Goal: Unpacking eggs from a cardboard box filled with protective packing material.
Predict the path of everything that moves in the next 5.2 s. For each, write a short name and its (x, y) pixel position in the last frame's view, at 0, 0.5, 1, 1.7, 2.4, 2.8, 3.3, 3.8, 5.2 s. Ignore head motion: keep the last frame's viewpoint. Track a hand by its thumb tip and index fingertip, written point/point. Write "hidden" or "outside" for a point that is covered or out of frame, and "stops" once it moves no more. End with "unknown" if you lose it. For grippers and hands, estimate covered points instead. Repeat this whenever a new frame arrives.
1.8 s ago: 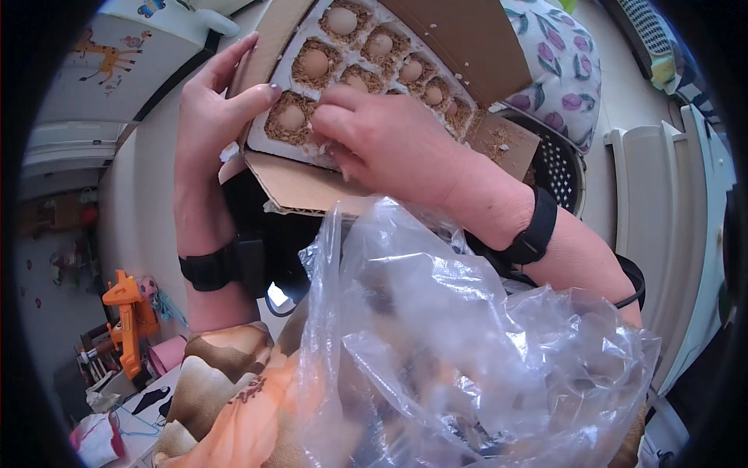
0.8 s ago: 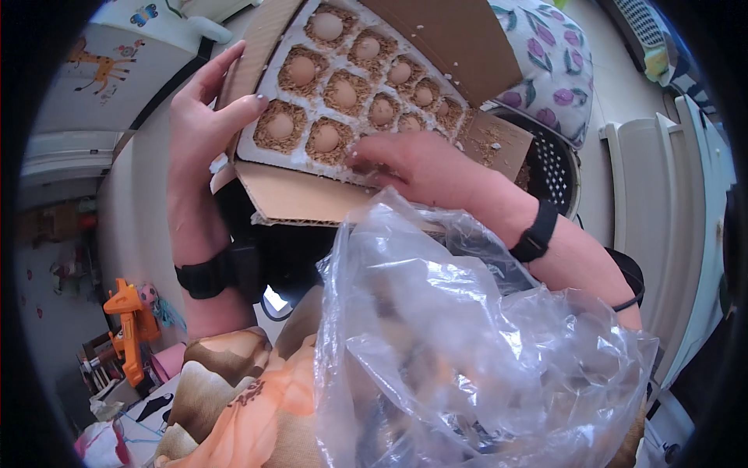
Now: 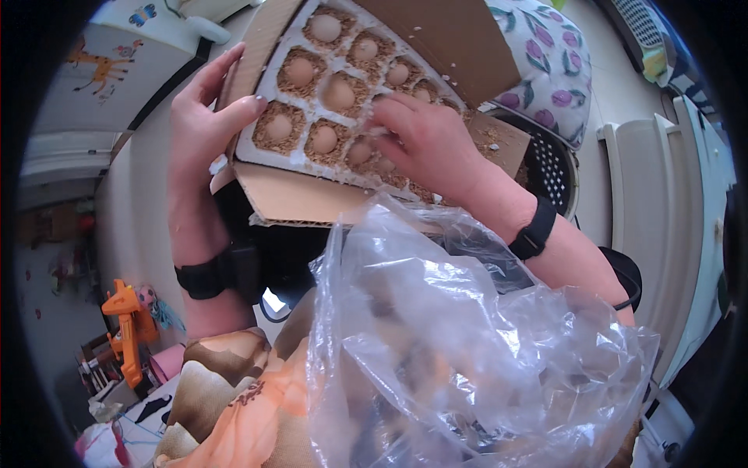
cardboard box of eggs: (365, 101) (370, 100) (375, 95) (376, 102) (378, 106) (378, 108) (379, 108) (375, 109) (446, 103)
white foam egg tray: (356, 101) (363, 99) (372, 100) (374, 104) (375, 108) (374, 109) (375, 107) (370, 110) (433, 100)
left hand: (257, 99)/(245, 46) (256, 103)/(246, 49) (257, 114)/(247, 54) (261, 107)/(252, 50) (256, 107)/(245, 50) (251, 103)/(242, 49) (249, 102)/(238, 46) (247, 108)/(236, 52) (233, 116)/(263, 76)
right hand: (380, 144)/(376, 126) (349, 133)/(351, 118) (366, 156)/(364, 137) (384, 126)/(380, 109) (463, 165)/(454, 144) (449, 173)/(448, 143) (472, 173)/(470, 143) (513, 157)/(527, 144) (646, 144)/(626, 139)

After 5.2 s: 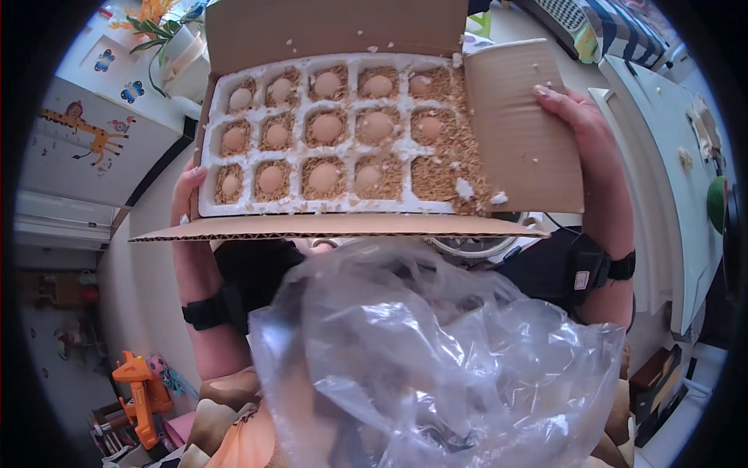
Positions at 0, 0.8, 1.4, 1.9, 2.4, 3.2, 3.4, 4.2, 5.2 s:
cardboard box of eggs: (345, 131) (467, 154) (467, 164) (454, 171) stops
white foam egg tray: (333, 131) (465, 156) (465, 168) (455, 165) stops
left hand: (203, 171)/(226, 142) (345, 161)/(356, 143) (354, 153)/(336, 108) (364, 292)/(395, 216) (376, 284)/(410, 228) (393, 273)/(426, 224) (371, 238)/(402, 176) (362, 144)/(348, 116) (368, 148)/(365, 126)
right hand: (539, 92)/(525, 101) (619, 143)/(608, 152) (633, 81)/(633, 110) (561, 191)/(551, 172) (555, 223)/(548, 193) (555, 156)/(547, 141) (562, 193)/(549, 175) (545, 212)/(543, 198) (527, 171)/(530, 170)

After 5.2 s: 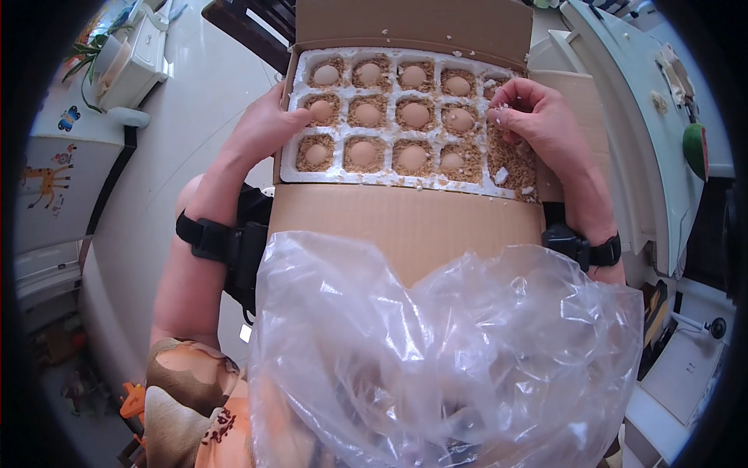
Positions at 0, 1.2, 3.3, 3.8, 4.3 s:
cardboard box of eggs: (409, 123) (410, 147) (403, 144) (403, 135) (400, 122)
white foam egg tray: (409, 118) (403, 149) (402, 133) (402, 129) (401, 126)
left hand: (308, 111)/(302, 87) (276, 198)/(264, 158) (360, 250)/(389, 178) (360, 223)/(389, 170) (359, 219)/(392, 181)
right hand: (491, 112)/(494, 110) (518, 136)/(507, 138) (461, 268)/(442, 187) (455, 239)/(435, 190) (455, 197)/(455, 172)

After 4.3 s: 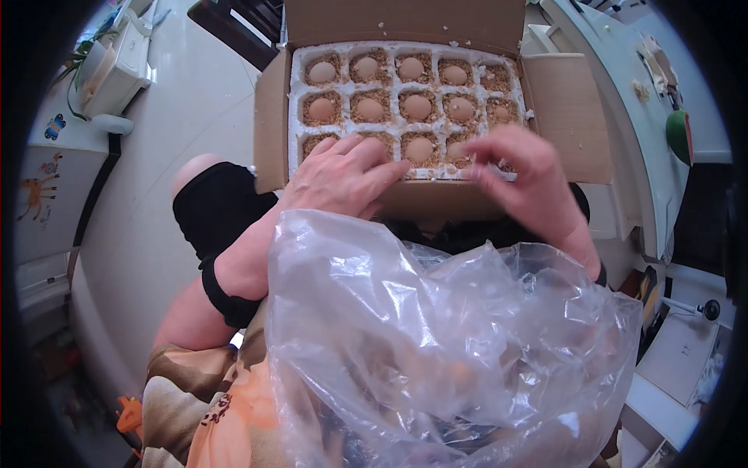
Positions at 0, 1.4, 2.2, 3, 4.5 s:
left hand: (369, 207)/(406, 165) (367, 79)/(372, 68) (343, 83)/(356, 71) (353, 79)/(357, 76) (378, 79)/(375, 75)
right hand: (471, 180)/(470, 153) (449, 78)/(446, 71) (452, 92)/(458, 86) (453, 86)/(460, 80) (441, 124)/(441, 111)

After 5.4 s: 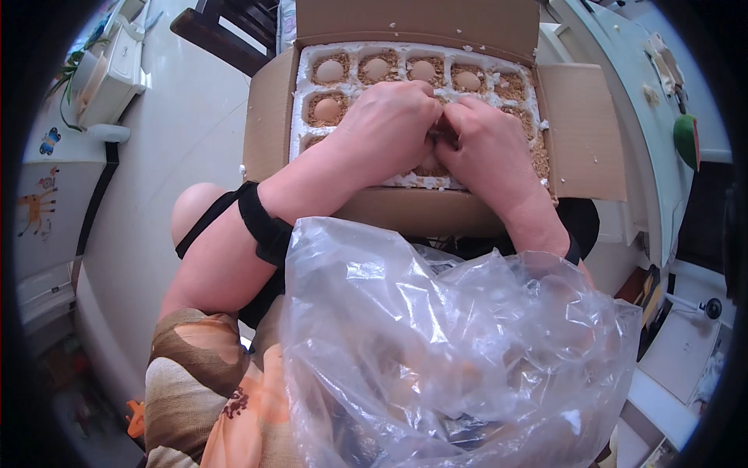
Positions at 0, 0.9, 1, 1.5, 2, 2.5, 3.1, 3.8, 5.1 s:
left hand: (421, 133)/(420, 125) (428, 129)/(426, 121) (422, 127)/(422, 120) (384, 127)/(384, 114) (388, 133)/(385, 121) (399, 136)/(400, 123) (397, 140)/(410, 136) (379, 120)/(386, 109) (334, 134)/(343, 126)
right hand: (440, 133)/(447, 129) (496, 96)/(501, 78) (497, 99)/(501, 80) (491, 104)/(491, 84) (497, 100)/(499, 88) (490, 93)/(496, 88) (500, 100)/(504, 95) (517, 95)/(518, 90) (532, 104)/(526, 95)

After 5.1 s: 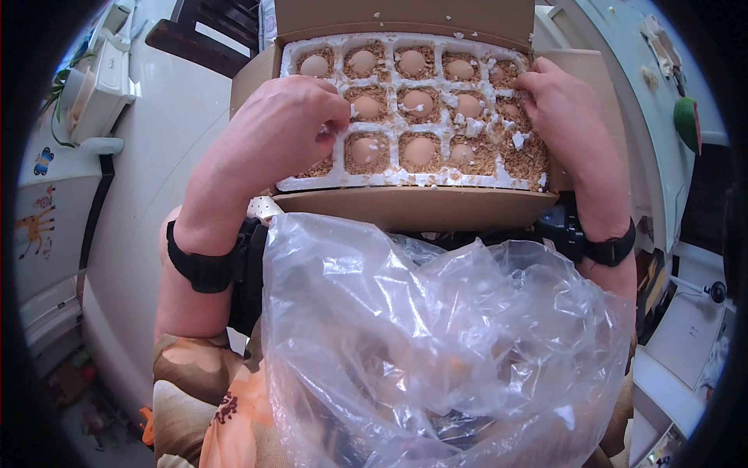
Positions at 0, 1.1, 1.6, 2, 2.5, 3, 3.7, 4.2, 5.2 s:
left hand: (323, 133)/(332, 124) (329, 125)/(330, 121) (331, 126)/(333, 114) (330, 111)/(337, 102) (299, 120)/(305, 109) (308, 124)/(313, 113) (316, 120)/(316, 114) (331, 121)/(329, 110) (362, 119)/(367, 107)
right hand: (531, 91)/(524, 82) (547, 81)/(540, 75) (527, 86)/(524, 80) (523, 83)/(523, 77) (426, 106)/(420, 96) (409, 124)/(394, 114) (405, 125)/(395, 111) (409, 125)/(399, 118) (401, 123)/(392, 115)

